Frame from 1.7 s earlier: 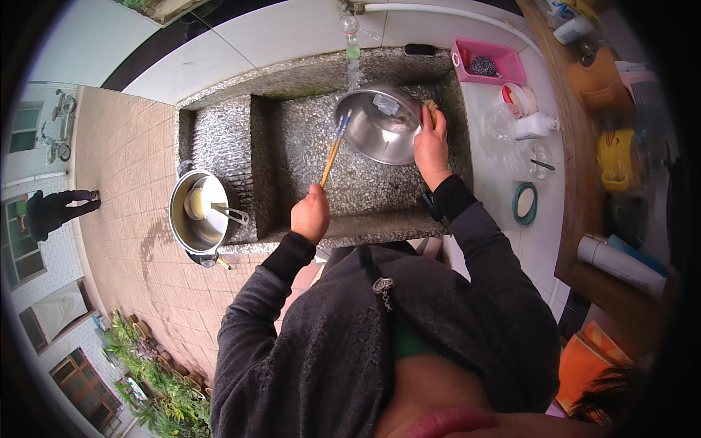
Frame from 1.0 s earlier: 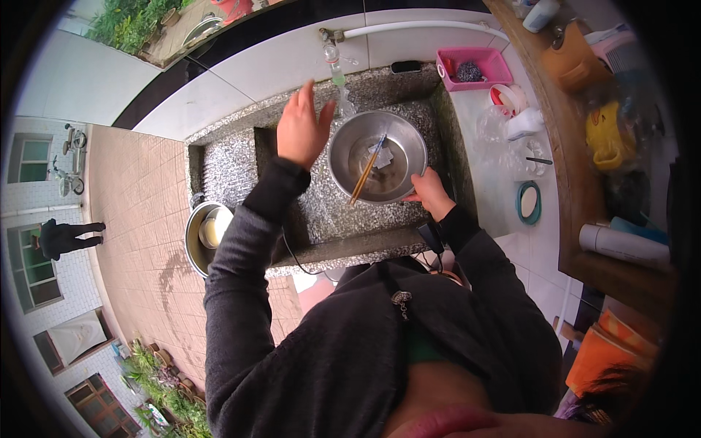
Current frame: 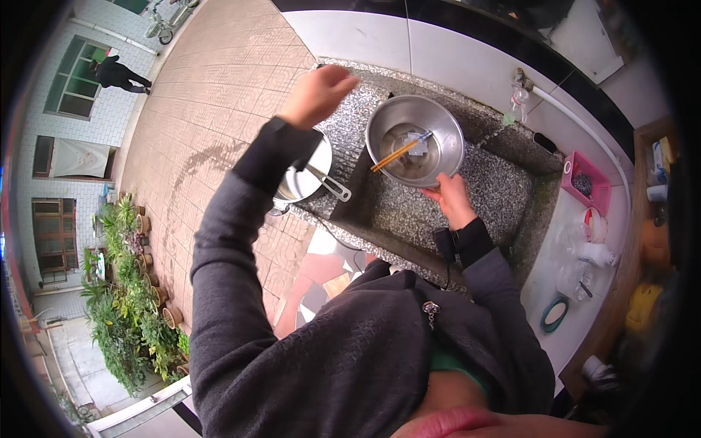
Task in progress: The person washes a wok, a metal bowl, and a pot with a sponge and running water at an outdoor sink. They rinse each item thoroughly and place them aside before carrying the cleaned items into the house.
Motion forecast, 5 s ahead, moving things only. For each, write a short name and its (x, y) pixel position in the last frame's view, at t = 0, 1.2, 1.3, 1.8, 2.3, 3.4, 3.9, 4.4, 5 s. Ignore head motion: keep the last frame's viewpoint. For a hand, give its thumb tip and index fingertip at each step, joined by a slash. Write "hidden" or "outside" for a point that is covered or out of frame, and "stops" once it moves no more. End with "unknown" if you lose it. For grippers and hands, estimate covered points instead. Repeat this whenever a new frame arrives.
stainless steel bowl: (414, 141) (358, 102) stops
steel pot with black handles: (303, 166) (300, 166) (301, 172) (352, 205) (427, 189) (466, 173) stops
steel ladle: (321, 177) (311, 173) (313, 180) (375, 212) (443, 206) (459, 178) (449, 166) (463, 171) (463, 175)
tan loofah sponge: hidden (346, 188) (346, 199) (414, 235) (464, 240) (463, 216) (490, 204) (479, 150) (476, 153)
left hand: (351, 85)/(345, 80) (280, 196)/(284, 197) (278, 202)/(282, 202) (318, 229)/(322, 234) (394, 203)/(397, 210) (441, 185)/(436, 192) (432, 192)/(434, 193) (441, 201)/(443, 206) (444, 205)/(445, 210)
right hand: (438, 175)/(433, 168) (337, 194)/(338, 186) (339, 208)/(338, 195) (413, 246)/(403, 230) (465, 244)/(460, 230) (468, 209)/(464, 205) (495, 198)/(495, 196) (475, 162)/(478, 154) (476, 157)/(477, 153)

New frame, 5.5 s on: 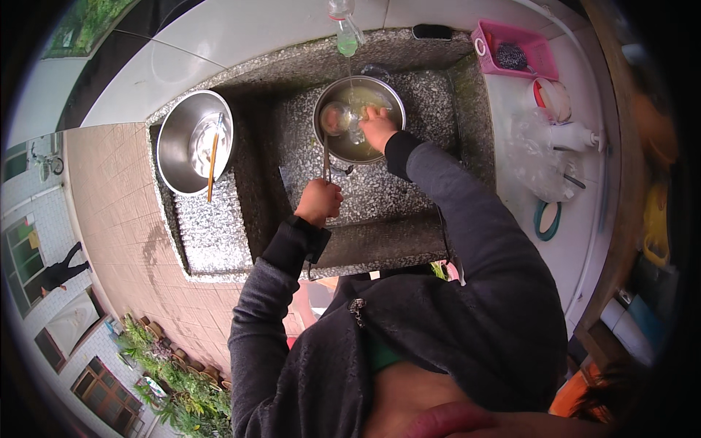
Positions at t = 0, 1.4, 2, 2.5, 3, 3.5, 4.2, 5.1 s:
steel ladle: (328, 148) (341, 137) (334, 142) (338, 152) (320, 157) (314, 163) (297, 174) (188, 168)
tan loofah sponge: (372, 113) (330, 152) (377, 116) (340, 121) (377, 99) (346, 117) (353, 114) (356, 122)
left hand: (338, 188)/(342, 191) (338, 174)/(344, 178) (333, 180)/(321, 184) (342, 179)/(332, 189) (306, 221)/(296, 227) (300, 231)/(290, 240) (298, 233)/(287, 241) (159, 217)/(188, 199)
right hand: (370, 120)/(367, 115) (347, 159)/(329, 153) (383, 131)/(371, 119) (368, 132)/(346, 116) (388, 110)/(371, 93) (346, 116)/(333, 115) (365, 128)/(349, 108) (360, 130)/(355, 124)

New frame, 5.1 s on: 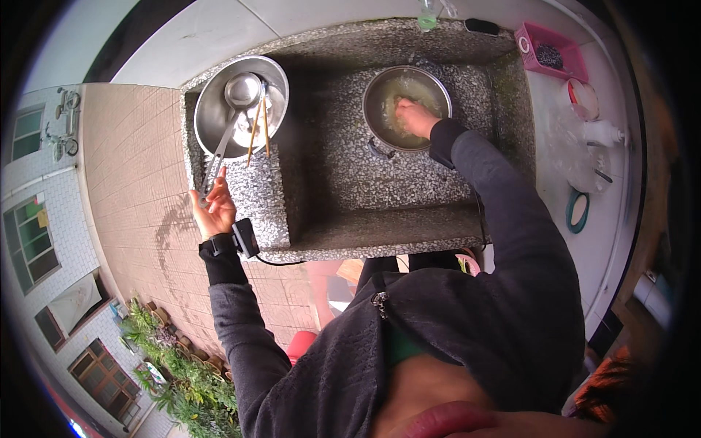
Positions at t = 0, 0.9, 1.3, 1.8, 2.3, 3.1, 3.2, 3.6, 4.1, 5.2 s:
tan loofah sponge: (399, 108) (399, 101) (401, 124) (406, 105) (384, 77) (408, 101) (406, 92) (410, 95) (374, 134) (376, 84)
left hand: (188, 187)/(223, 169) (379, 93)/(398, 96) (388, 114)/(388, 101) (358, 84)/(376, 94) (382, 86)/(402, 95) (384, 115)/(393, 96) (384, 118)/(392, 103) (375, 117)/(369, 103) (365, 127)/(367, 132) (361, 101)/(360, 94)
right hand: (403, 116)/(398, 110) (399, 123)/(396, 97) (423, 126)/(422, 113) (402, 118)/(402, 112) (393, 97)/(384, 77) (413, 108)/(405, 94) (414, 108)/(403, 86) (414, 114)/(406, 104) (377, 139)/(370, 131) (380, 81)/(374, 78)

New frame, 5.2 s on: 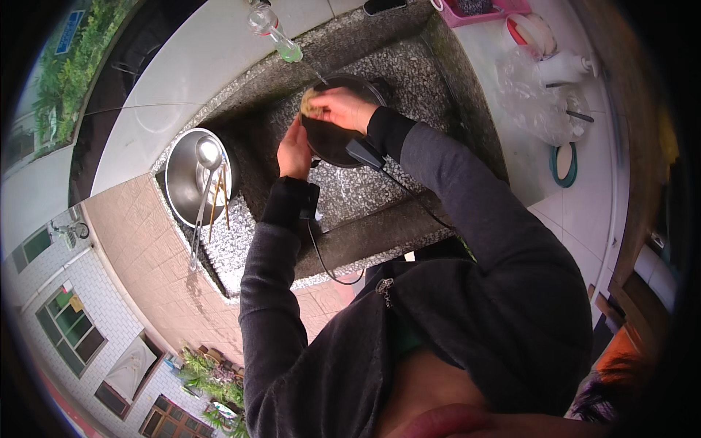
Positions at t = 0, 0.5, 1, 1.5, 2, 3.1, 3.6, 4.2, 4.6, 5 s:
steel pot with black handles: (344, 120) (350, 112) (359, 105) (360, 94) (353, 99) (353, 98) (346, 102) stops
tan loofah sponge: (310, 104) (316, 98) (362, 72) (363, 68) (364, 63) hidden hidden hidden (363, 79) hidden
left hand: (302, 127)/(301, 118) (308, 113)/(305, 103) (315, 103)/(319, 87) (323, 70)/(329, 72) (309, 80)/(314, 75) (317, 72)/(324, 74) (307, 82)/(312, 77) stops
right hand: (312, 101)/(306, 99) (316, 104)/(308, 98) (366, 91)/(364, 87) (375, 128)/(374, 127) (365, 59)/(360, 54) (356, 118)/(351, 117) (337, 98)/(320, 87) (335, 128)/(330, 130) (370, 90)/(363, 88) (353, 115)/(349, 108)

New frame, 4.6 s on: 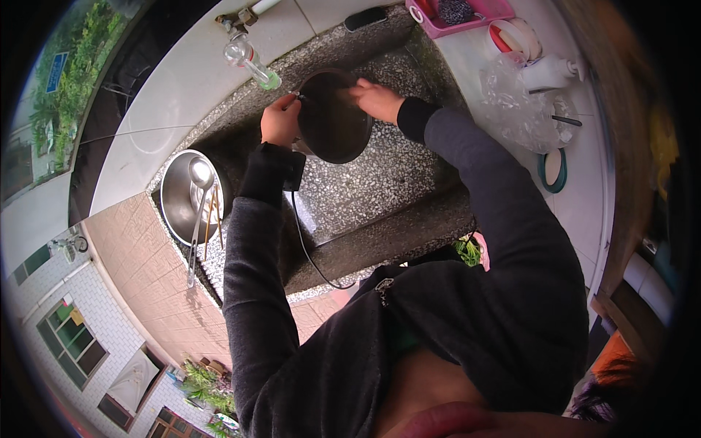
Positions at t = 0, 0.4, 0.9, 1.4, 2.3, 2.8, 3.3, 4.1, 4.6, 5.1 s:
steel pot with black handles: (334, 116) (335, 119) (332, 119) (332, 116) (270, 145) (244, 211) (249, 246) (256, 246) (260, 235) (255, 239)
tan loofah sponge: (349, 94) hidden hidden hidden (323, 91) (287, 78) (290, 62) (295, 81) (285, 83) (288, 80)
left hand: (296, 102)/(294, 98) (298, 103)/(295, 96) (294, 107)/(292, 100) (294, 107)/(292, 101) (278, 160)/(273, 139) (254, 241)/(242, 222) (245, 274)/(229, 260) (249, 280)/(233, 265) (236, 275)/(226, 258) (245, 262)/(229, 249)
right hand: (356, 104)/(350, 103) (341, 129)/(337, 123) (327, 119)/(318, 114) (338, 119)/(327, 114) (313, 80)/(321, 72) (273, 92)/(277, 41) (269, 52)/(256, 21) (290, 61)/(280, 66) (271, 73)/(276, 78) (272, 69)/(275, 74)

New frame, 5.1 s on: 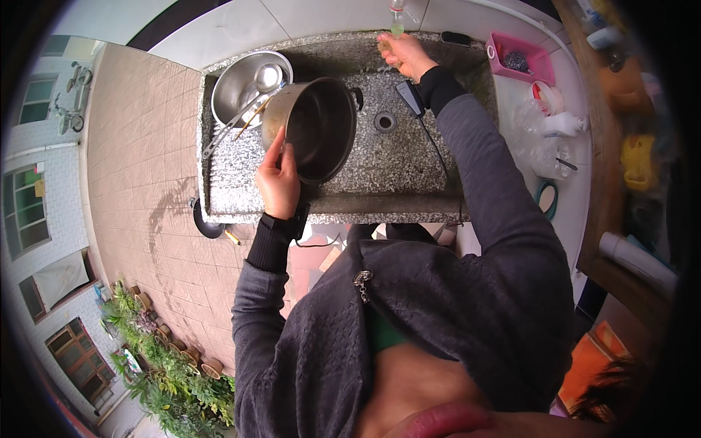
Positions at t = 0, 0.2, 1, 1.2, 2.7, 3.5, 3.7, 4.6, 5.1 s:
steel pot with black handles: (310, 130) (313, 135) (323, 157) (313, 161) (317, 170) (337, 160) (342, 161) (344, 165) (321, 157)
tan loofah sponge: (386, 47) (394, 50) (428, 53) (436, 19) (425, 141) (438, 133) (459, 143) (439, 149) hidden
left hand: (289, 145)/(281, 128) (297, 157)/(295, 138) (317, 197)/(330, 172) (308, 202)/(322, 178) (300, 204)/(309, 185) (308, 188)/(320, 169) (314, 186)/(326, 167) (316, 186)/(326, 168) (300, 188)/(304, 167)
right hand: (381, 34)/(379, 38) (389, 29)/(387, 40) (426, 18)/(424, 32) outside (426, 141)/(430, 128) (445, 134)/(450, 132) (467, 147)/(470, 146) (454, 159)/(453, 148) (515, 181)/(520, 173)

